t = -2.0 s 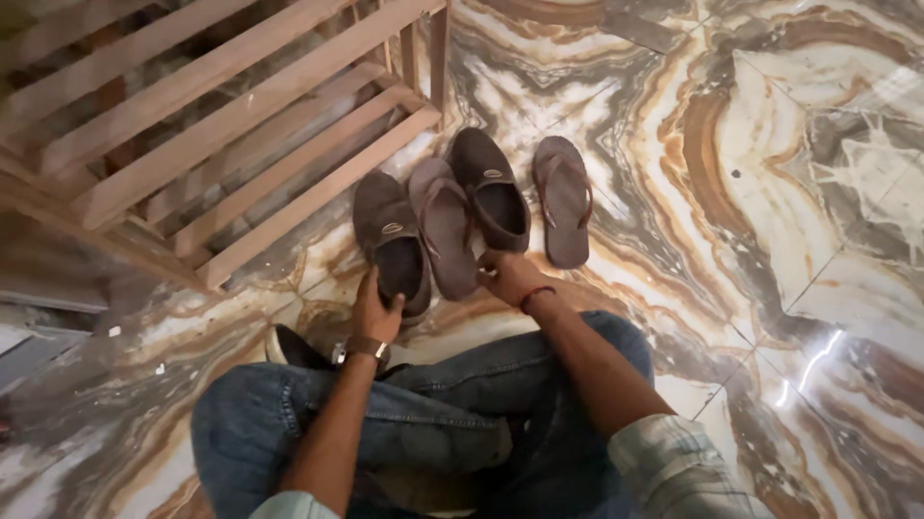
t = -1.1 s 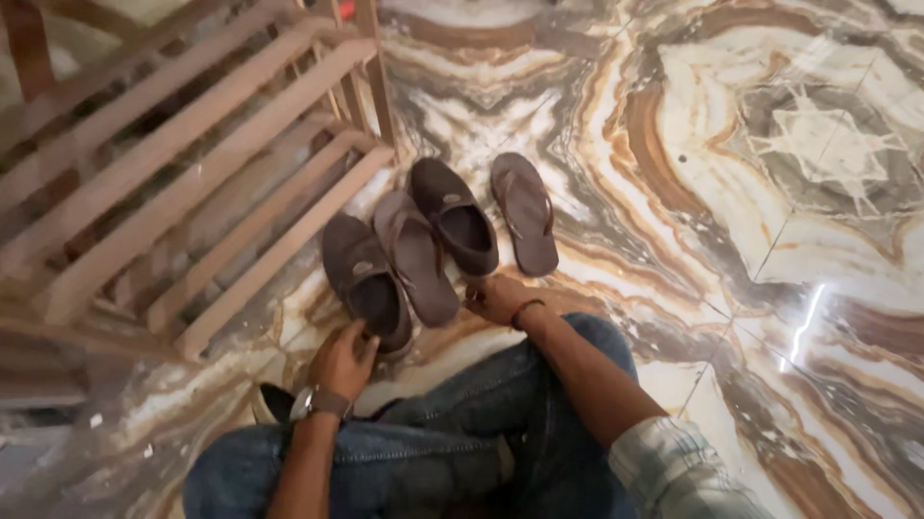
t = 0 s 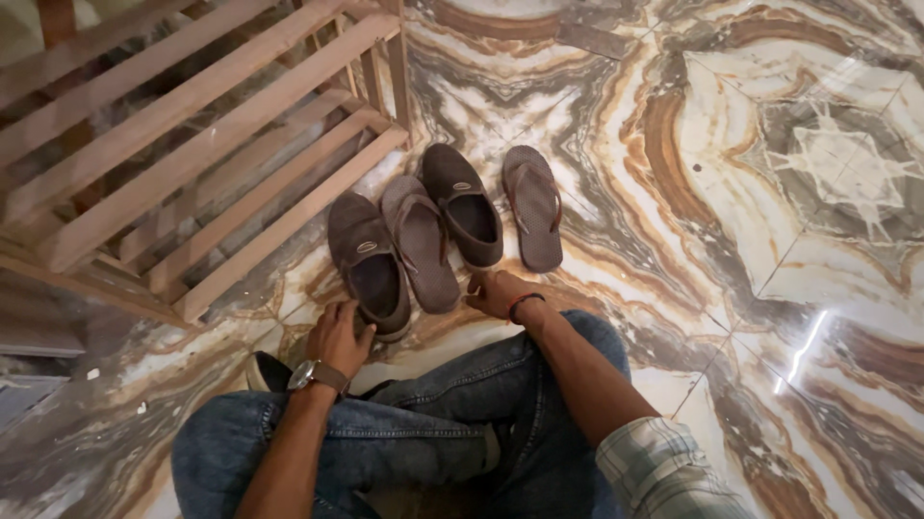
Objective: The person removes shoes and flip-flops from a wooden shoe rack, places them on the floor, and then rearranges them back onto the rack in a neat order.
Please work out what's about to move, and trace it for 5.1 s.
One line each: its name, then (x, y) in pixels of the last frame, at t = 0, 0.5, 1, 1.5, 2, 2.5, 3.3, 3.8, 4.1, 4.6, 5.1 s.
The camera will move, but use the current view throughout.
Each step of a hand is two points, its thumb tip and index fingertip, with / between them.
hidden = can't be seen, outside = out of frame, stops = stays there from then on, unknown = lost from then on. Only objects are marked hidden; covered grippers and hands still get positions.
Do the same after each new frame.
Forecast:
left hand: (372, 327)/(354, 300) (371, 332)/(354, 305) (364, 333)/(332, 294) (367, 334)/(342, 283) (376, 328)/(350, 280) (348, 308)/(304, 272) (341, 292)/(305, 259) (361, 296)/(330, 265) (363, 301)/(329, 267) (367, 308)/(334, 274) (368, 315)/(338, 283)
right hand: (467, 300)/(473, 289) (465, 302)/(471, 291) (468, 299)/(474, 278) (469, 272)/(483, 229) (446, 305)/(429, 259) (460, 260)/(474, 214) (450, 316)/(438, 272) (411, 262)/(411, 211) (448, 235)/(453, 191) (534, 221)/(557, 206) (449, 244)/(487, 201)

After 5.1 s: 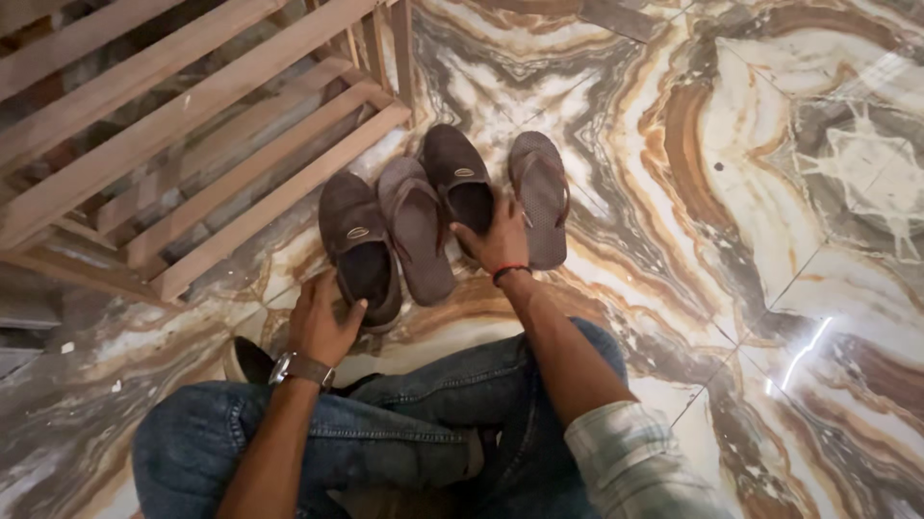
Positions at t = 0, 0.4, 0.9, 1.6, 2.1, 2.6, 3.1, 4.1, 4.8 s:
brown flip-flop: (539, 198) (539, 198) (529, 188) (490, 112) (418, 83) outside outside outside outside
left hand: (363, 300)/(333, 263) (365, 301)/(329, 263) (366, 302)/(339, 271) (373, 304)/(348, 274) (372, 304)/(347, 277) (379, 312)/(353, 285) (379, 307)/(351, 276) (378, 302)/(349, 273) (366, 302)/(353, 298)
right hand: (455, 228)/(499, 184) (478, 265)/(529, 212) (524, 226)/(564, 221) (531, 181)/(501, 177) (458, 211)/(471, 165) (347, 32)/outside (380, 48)/outside (341, 24)/outside (429, 303)/(439, 291)

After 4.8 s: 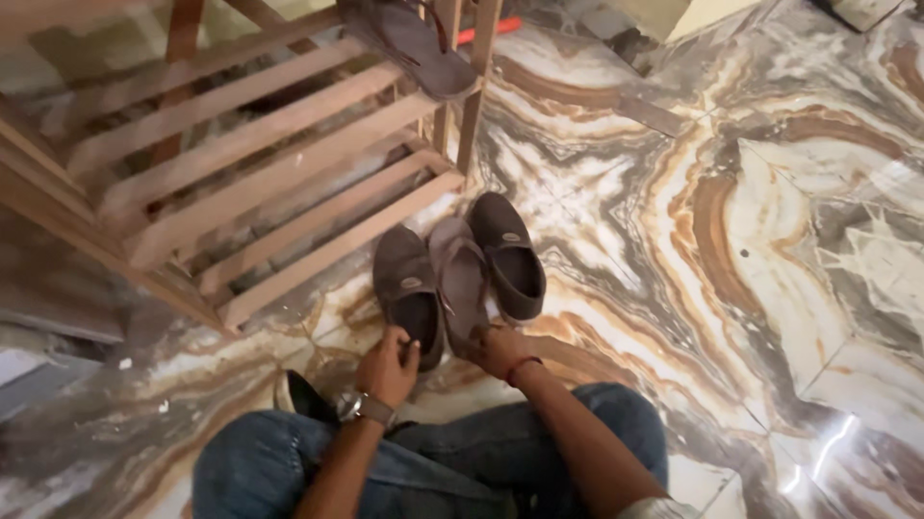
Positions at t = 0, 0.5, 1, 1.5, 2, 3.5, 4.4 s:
left hand: (415, 342)/(403, 337) (421, 348)/(405, 348) (416, 336)/(400, 330) (419, 338)/(405, 331) (417, 340)/(404, 333) (424, 339)/(414, 328) (462, 350)/(453, 343)
right hand: (468, 350)/(476, 340) (470, 353)/(480, 345) (466, 347)/(480, 337) (458, 364)/(477, 328) (458, 357)/(477, 314) (461, 341)/(479, 287) (477, 350)/(477, 300)

